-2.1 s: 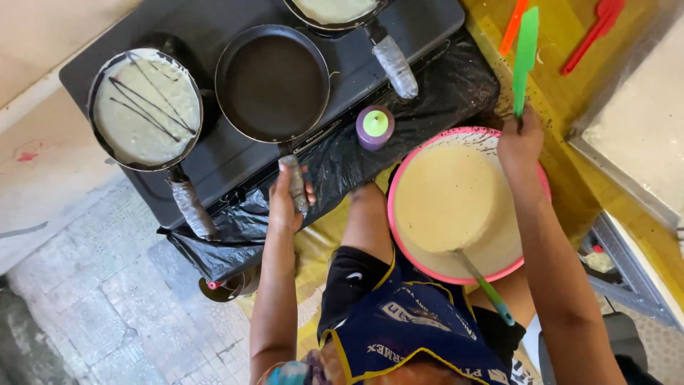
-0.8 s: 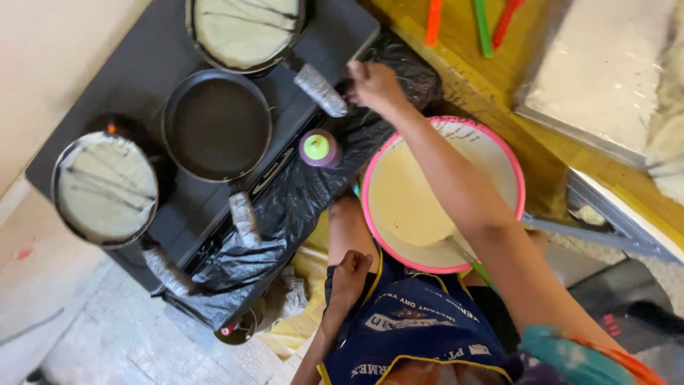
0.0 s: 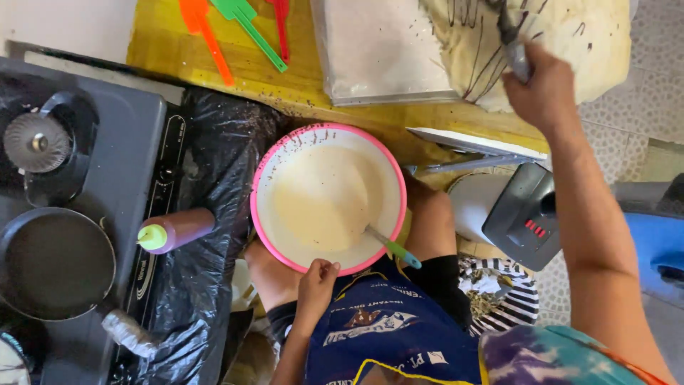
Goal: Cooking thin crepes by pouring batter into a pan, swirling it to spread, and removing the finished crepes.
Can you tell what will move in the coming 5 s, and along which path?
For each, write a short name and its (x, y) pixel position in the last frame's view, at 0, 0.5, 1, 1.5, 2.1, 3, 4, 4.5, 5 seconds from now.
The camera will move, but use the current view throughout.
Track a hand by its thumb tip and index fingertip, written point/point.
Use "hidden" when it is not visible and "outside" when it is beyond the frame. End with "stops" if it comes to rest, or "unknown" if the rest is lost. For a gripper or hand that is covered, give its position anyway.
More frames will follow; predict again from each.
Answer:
green spatula: (246, 24) (246, 24) (246, 24) (252, 47) (311, 133) (463, 298) (465, 327) (470, 352) (507, 343)
black frying pan with wrapped handle: (500, 5) (309, 73) (131, 136) outside (258, 190) (467, 314) (485, 290) (489, 318) (478, 304)
crepe with chocolate drizzle: (481, 27) (495, 45) hidden hidden hidden hidden hidden hidden hidden
left hand: (337, 267)/(331, 273) (338, 266)/(334, 271) (311, 217)/(289, 195) (167, 365)/(162, 363) (276, 282)/(275, 290) (430, 334)/(413, 321) (436, 317)/(421, 310) (431, 327)/(418, 332) (418, 307)/(409, 298)
right hand: (510, 82)/(515, 54) (573, 30)/(570, 3) (301, 181)/(283, 199) (202, 54)/(196, 46) (339, 181)/(330, 168) (460, 323)/(465, 316) (474, 365)/(480, 353) (471, 358)/(472, 352) (511, 374)/(518, 368)

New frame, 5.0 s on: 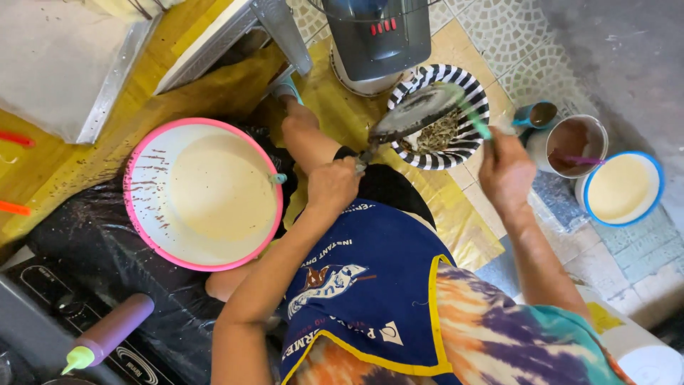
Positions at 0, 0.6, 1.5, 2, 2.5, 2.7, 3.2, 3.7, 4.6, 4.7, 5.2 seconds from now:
green spatula: (473, 118) (463, 128) (528, 50) (490, 53) (229, 142) (245, 212) (246, 298) stops
black frying pan with wrapped handle: (417, 113) (435, 139) (471, 122) (132, 109) (146, 360) (149, 358) (161, 372) stops
black frying pan with wrapped handle: outside outside outside outside outside outside outside outside (32, 101) outside outside
crepe with chocolate drizzle: outside outside outside outside outside outside outside outside (38, 100) outside outside
left hand: (358, 172)/(347, 172) (351, 148)/(352, 135) (337, 172)/(338, 159) (241, 273)/(229, 268) outside outside outside outside (224, 234)/(237, 238) (231, 214)/(243, 223) (253, 196)/(256, 202)
right hand: (489, 142)/(491, 130) (482, 137)/(476, 124) (536, 102)/(528, 91) (494, 77)/(507, 73) (250, 180)/(241, 179) (249, 247)/(243, 244) (265, 359)/(251, 350) outside (179, 182)/(174, 173) (193, 60)/(187, 40) outside

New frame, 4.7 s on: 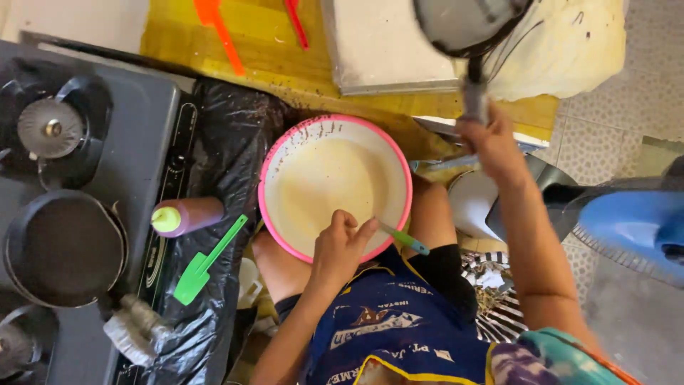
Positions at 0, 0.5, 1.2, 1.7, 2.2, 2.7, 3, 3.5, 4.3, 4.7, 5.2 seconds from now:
green spatula: (208, 262) (208, 262) (208, 262) (211, 264) (397, 240) (467, 307) (464, 312) (477, 332) (499, 367) (480, 356) (516, 374)
black frying pan with wrapped handle: (470, 11) (503, 7) (245, 112) outside (286, 203) (478, 322) (470, 317) (505, 335) (494, 347) (490, 330) (510, 337)
crepe with chocolate drizzle: (468, 15) (506, 33) hidden hidden hidden hidden hidden hidden hidden hidden hidden
left hand: (378, 225)/(354, 230) (377, 220)/(359, 221) (328, 224)/(291, 194) outside (283, 308)/(279, 333) (436, 350)/(414, 340) (435, 338)/(414, 326) (455, 338)/(437, 345) (441, 344)/(432, 361) (443, 340)/(428, 351) (461, 314)/(457, 311)
right hand: (457, 125)/(466, 113) (560, 38)/outside (341, 161)/(342, 180) (204, 270)/(188, 267) (402, 279)/(399, 263) (466, 334)/(471, 324) (470, 335)/(472, 326) (481, 369)/(489, 360) (497, 377)/(496, 374) (487, 368)/(481, 368) outside

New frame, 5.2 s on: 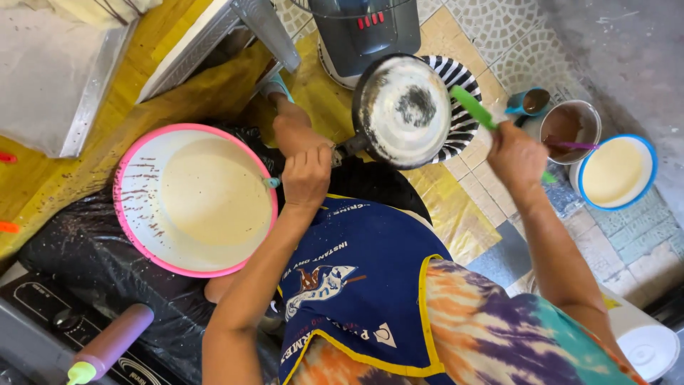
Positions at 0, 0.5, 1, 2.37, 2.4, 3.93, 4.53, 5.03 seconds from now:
green spatula: (486, 120) (459, 107) (497, 116) (491, 147) (470, 125) hidden (32, 207) hidden
orange spatula: (7, 227) (7, 227) (7, 227) hidden hidden hidden hidden (123, 200)
black frying pan with wrapped handle: (403, 111) (413, 140) (398, 121) (346, 102) (314, 106) outside stops
left hand: (321, 149)/(322, 148) (339, 132)/(338, 145) (302, 142)/(310, 154) (309, 217)/(298, 215) (294, 233)/(284, 229) outside (232, 283)/(218, 298) (225, 260)/(213, 261)
right hand: (492, 135)/(500, 139) (461, 119)/(470, 123) (493, 135)/(490, 138) (504, 137)/(516, 140) (497, 124)/(510, 126) (48, 217)/(41, 219) (32, 238)/(18, 239) (160, 181)/(142, 183)

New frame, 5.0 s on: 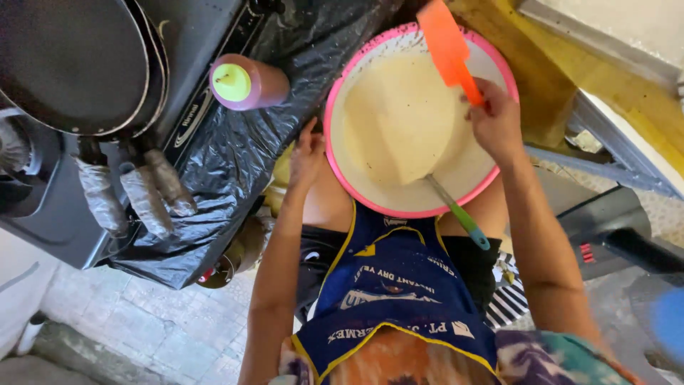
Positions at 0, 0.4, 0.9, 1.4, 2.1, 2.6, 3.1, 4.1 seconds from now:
orange spatula: (453, 56) (492, 113) (437, 84) (425, 75) (367, 94) (391, 124) (516, 120) (525, 108)
pink-rimmed batter bowl: (421, 120) (416, 129) (421, 135) stops
ladle with green and blue handle: (453, 207) (453, 207) (453, 207) (422, 208) (382, 206) (371, 186) (369, 192) (368, 197)
left hand: (325, 142)/(317, 122) (330, 150)/(324, 130) (398, 172)/(399, 151) (432, 235)/(441, 226) (381, 217)/(377, 205) (368, 195)/(361, 184) (369, 196)/(361, 187) (365, 202)/(356, 193)
right hand: (471, 102)/(467, 76) (483, 144)/(496, 128) (452, 113)/(450, 91) (444, 107)/(437, 78) (361, 101)/(359, 103) (389, 128)/(387, 127) (514, 126)/(511, 109) (523, 114)/(528, 105)

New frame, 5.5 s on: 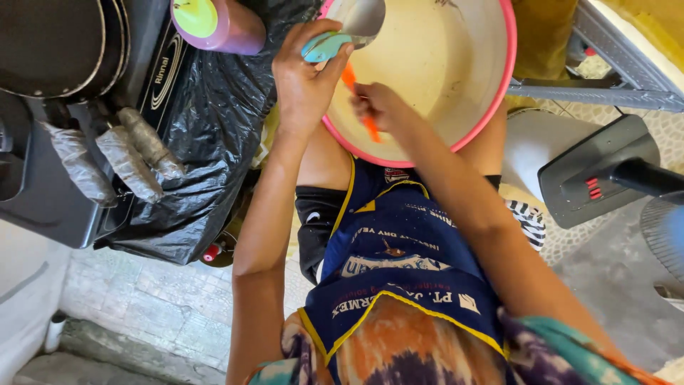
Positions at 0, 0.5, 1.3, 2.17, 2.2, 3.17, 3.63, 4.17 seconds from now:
orange spatula: (356, 91) (435, 61) outside (465, 16) (469, 25) (439, 65) (433, 130) (357, 103)
ladle with green and blue handle: (342, 36) (376, 65) (357, 104) (353, 107) (353, 103) (345, 70) (345, 72) (335, 63)
left hand: (349, 49)/(340, 29) (369, 80)/(374, 65) (357, 127)/(356, 124) (354, 141)/(351, 131) (353, 138)/(350, 130) (350, 111)/(347, 102) (349, 113)/(347, 105) (339, 108)/(335, 99)
right hand: (360, 92)/(365, 97) (448, 79)/(434, 57) (397, 8)/outside (478, 29)/(479, 25) (481, 41)/(482, 39) (439, 68)/(441, 67) (435, 140)/(431, 130) (357, 94)/(355, 99)

